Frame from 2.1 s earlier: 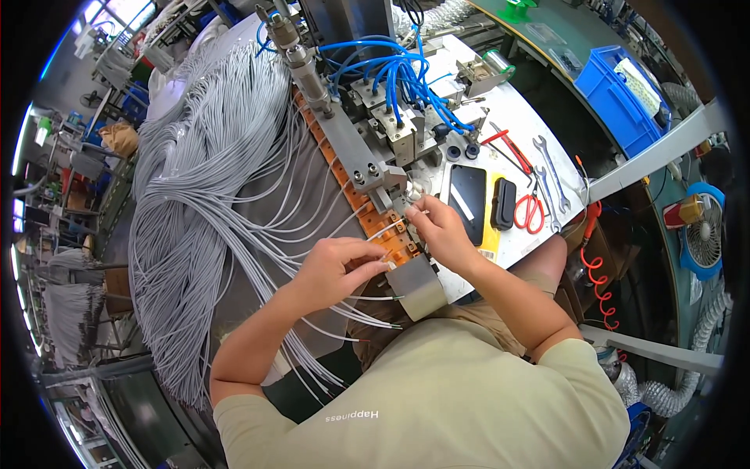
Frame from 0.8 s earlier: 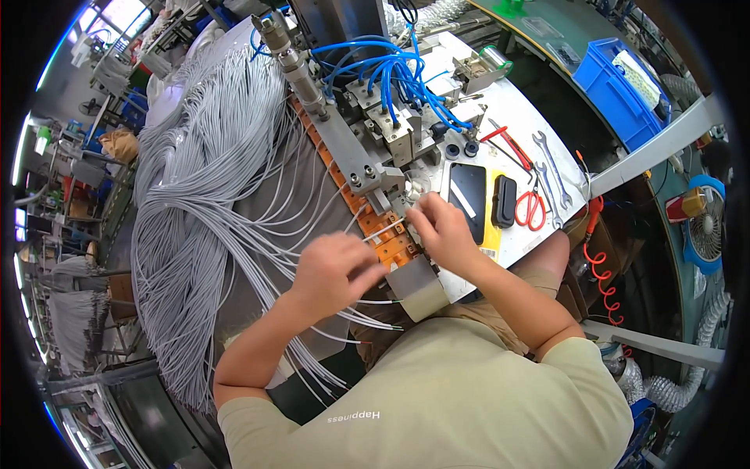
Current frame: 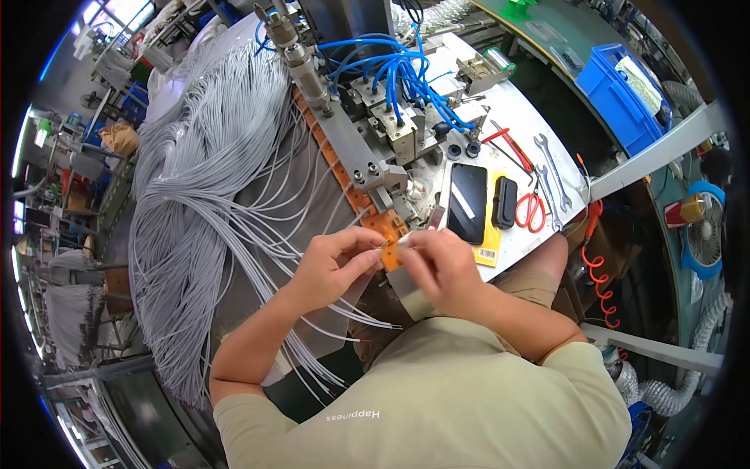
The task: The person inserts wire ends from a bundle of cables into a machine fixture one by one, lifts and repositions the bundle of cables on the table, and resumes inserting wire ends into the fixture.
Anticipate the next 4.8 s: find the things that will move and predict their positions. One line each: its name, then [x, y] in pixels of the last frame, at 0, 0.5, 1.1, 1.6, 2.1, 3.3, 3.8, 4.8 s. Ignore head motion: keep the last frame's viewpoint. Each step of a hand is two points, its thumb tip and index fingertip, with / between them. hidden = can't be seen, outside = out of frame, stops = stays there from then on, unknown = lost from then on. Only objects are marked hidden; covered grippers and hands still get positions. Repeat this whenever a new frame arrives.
single gray cable: [289, 269] [293, 260] [294, 252] [312, 251] [306, 245] hidden hidden hidden
single gray cable: hidden hidden hidden [295, 267] [292, 259] [308, 247] [301, 250] [301, 236]
single gray cable: hidden hidden hidden hidden [360, 310] [360, 310] [288, 268] [292, 257]
left hand: [376, 256]/[383, 242] [377, 256]/[379, 243] [375, 244]/[377, 236] [389, 289]/[390, 283] [380, 257]/[385, 245] [379, 261]/[378, 251] [379, 267]/[376, 261] [375, 264]/[379, 256]
right hand: [405, 254]/[409, 245] [393, 252]/[397, 243] [392, 238]/[397, 232] [406, 209]/[416, 215] [398, 250]/[400, 241] [414, 207]/[421, 213] [409, 209]/[418, 215] [390, 259]/[395, 251]

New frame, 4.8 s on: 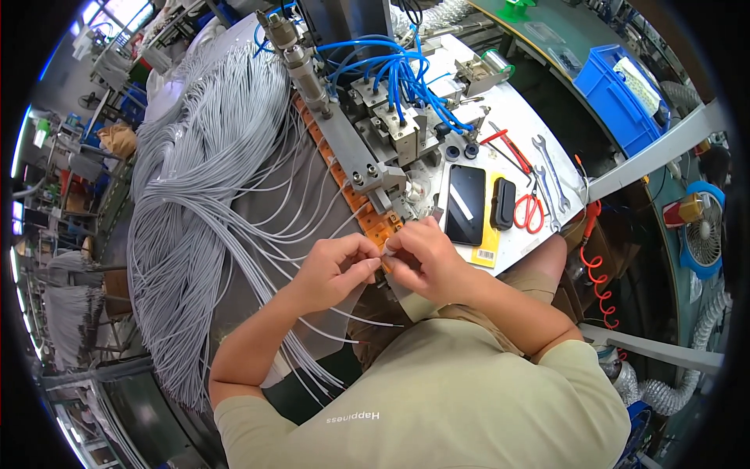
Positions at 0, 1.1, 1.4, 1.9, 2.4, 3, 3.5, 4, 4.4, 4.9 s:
single gray cable: [345, 313] [286, 276] [290, 272] [286, 278] [288, 280] [310, 254] [290, 262] stops
single gray cable: hidden [322, 333] [322, 333] [322, 333] [322, 333] [289, 301] [273, 292] stops
left hand: [373, 267]/[377, 259] [376, 260]/[378, 252] [380, 260]/[381, 251] [379, 259]/[378, 248] [375, 265]/[381, 259] [357, 344]/[365, 336] [375, 256]/[376, 248] [372, 260]/[377, 250] [371, 256]/[374, 244] [368, 266]/[364, 254]
right hand: [388, 261]/[394, 253] [418, 233]/[424, 233] [395, 257]/[397, 248] [395, 256]/[393, 247] [392, 260]/[397, 250] [408, 220]/[420, 220] [402, 208]/[410, 215] [398, 255]/[402, 247] [388, 257]/[391, 249] [384, 255]/[389, 250]

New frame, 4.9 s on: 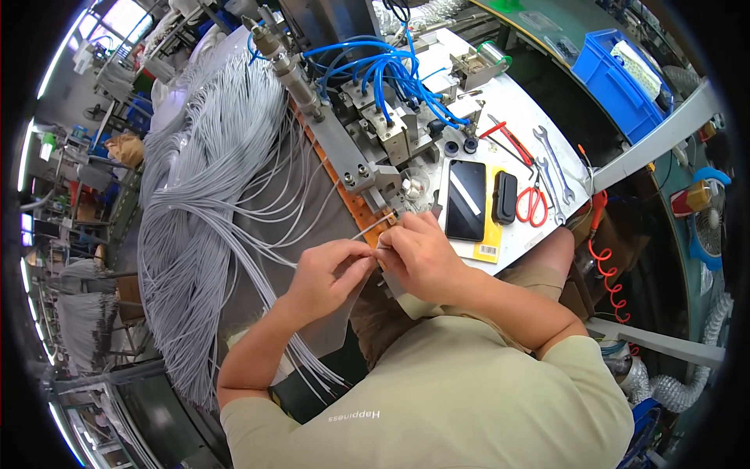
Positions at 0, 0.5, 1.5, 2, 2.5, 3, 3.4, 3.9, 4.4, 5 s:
bundle of gray cables: [230, 234] [251, 240] [235, 236] stops
single gray cable: [273, 286] [310, 243] [293, 239] hidden hidden hidden hidden hidden hidden hidden
single gray cable: hidden hidden hidden [374, 246] [373, 246] [375, 249] [370, 248] [380, 229] [354, 216] hidden
left hand: [366, 263]/[362, 252] [340, 360]/[333, 334] [371, 251]/[378, 239] [370, 256]/[370, 242] [370, 260]/[373, 246] [372, 258]/[373, 247] [367, 252]/[371, 244] [377, 259]/[378, 248] [367, 251]/[372, 243] [374, 254]/[373, 241]
right hand: [382, 253]/[386, 248] [396, 216]/[408, 219] [395, 250]/[400, 245] [388, 256]/[388, 247] [386, 253]/[389, 244] [383, 259]/[390, 246] [386, 248]/[389, 242] [402, 208]/[410, 212] [423, 224]/[426, 226] [386, 249]/[387, 243]

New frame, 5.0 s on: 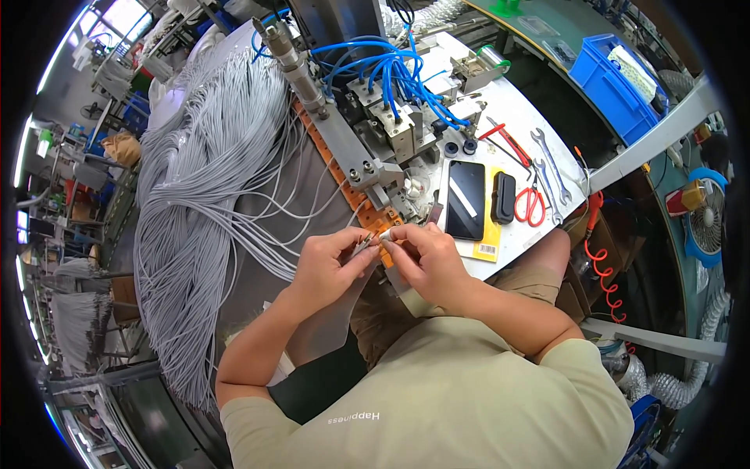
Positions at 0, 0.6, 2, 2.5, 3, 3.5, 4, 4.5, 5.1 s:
single gray cable: [374, 242] [374, 247] [351, 217] hidden hidden hidden hidden hidden hidden
single gray cable: hidden hidden [372, 240] [371, 245] [376, 234] [382, 227] [385, 226] [350, 215] hidden
left hand: [376, 251]/[375, 239] [377, 262]/[381, 249] [366, 253]/[366, 241] [369, 254]/[370, 243] [348, 245]/[350, 231] [375, 258]/[378, 243] [371, 267]/[375, 252] [370, 253]/[375, 239] [372, 249]/[371, 237]
right hand: [388, 246]/[389, 241] [389, 251]/[392, 242] [384, 250]/[388, 241] [383, 259]/[386, 248] [399, 222]/[404, 219] [401, 206]/[409, 213] [403, 205]/[411, 213] [405, 258]/[410, 250] [388, 243]/[389, 237]

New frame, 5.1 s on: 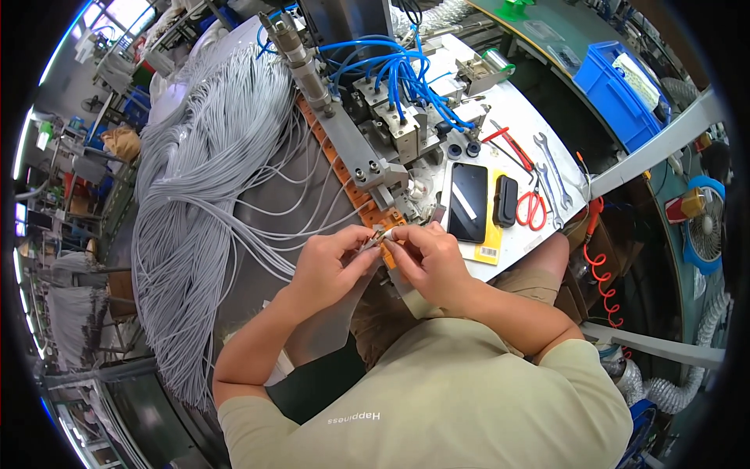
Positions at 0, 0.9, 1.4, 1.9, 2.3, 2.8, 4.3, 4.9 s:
single gray cable: [375, 242] [374, 236] [381, 223] [355, 215] hidden hidden hidden hidden
single gray cable: hidden hidden hidden [375, 241] [373, 240] [376, 243] [386, 228] [386, 228]
left hand: [375, 250]/[374, 237] [379, 269]/[385, 253] [374, 253]/[376, 241] [371, 252]/[371, 243] [371, 253]/[372, 242] [375, 254]/[375, 248] [376, 254]/[379, 243] [374, 251]/[372, 242]
right hand: [391, 244]/[392, 238] [407, 212]/[414, 217] [414, 204]/[419, 212] [393, 246]/[394, 237] [389, 248]/[389, 240] [391, 249]/[393, 241] [393, 249]/[397, 241] [388, 253]/[390, 243]

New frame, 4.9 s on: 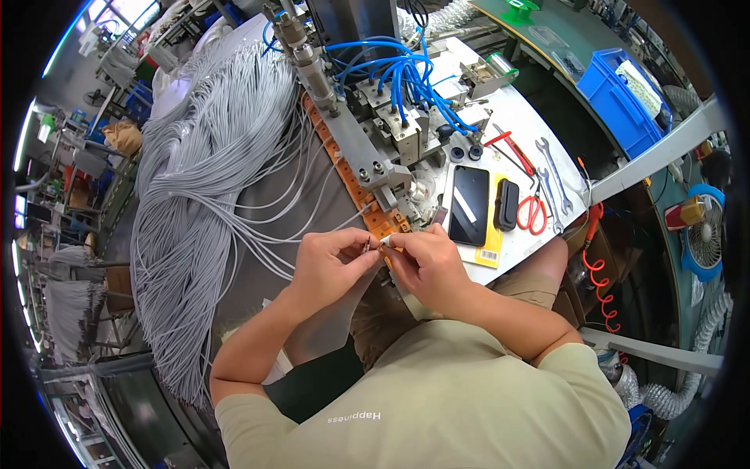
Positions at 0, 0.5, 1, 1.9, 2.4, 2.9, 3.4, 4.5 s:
single gray cable: [376, 246] [374, 254] [384, 230] [356, 220] hidden hidden hidden hidden
single gray cable: hidden hidden hidden [384, 244] [379, 245] [385, 248] [384, 236] [355, 218]
left hand: [375, 251]/[374, 242] [377, 256]/[382, 250] [377, 261]/[386, 245] [381, 255]/[382, 243] [376, 252]/[377, 240] [380, 254]/[380, 246] [377, 241]/[378, 227] [380, 250]/[382, 238]
right hand: [389, 254]/[392, 244] [395, 258]/[399, 246] [408, 212]/[416, 218] [397, 253]/[399, 244] [391, 254]/[392, 243] [392, 259]/[397, 247] [401, 224]/[412, 221] [396, 246]/[399, 237]

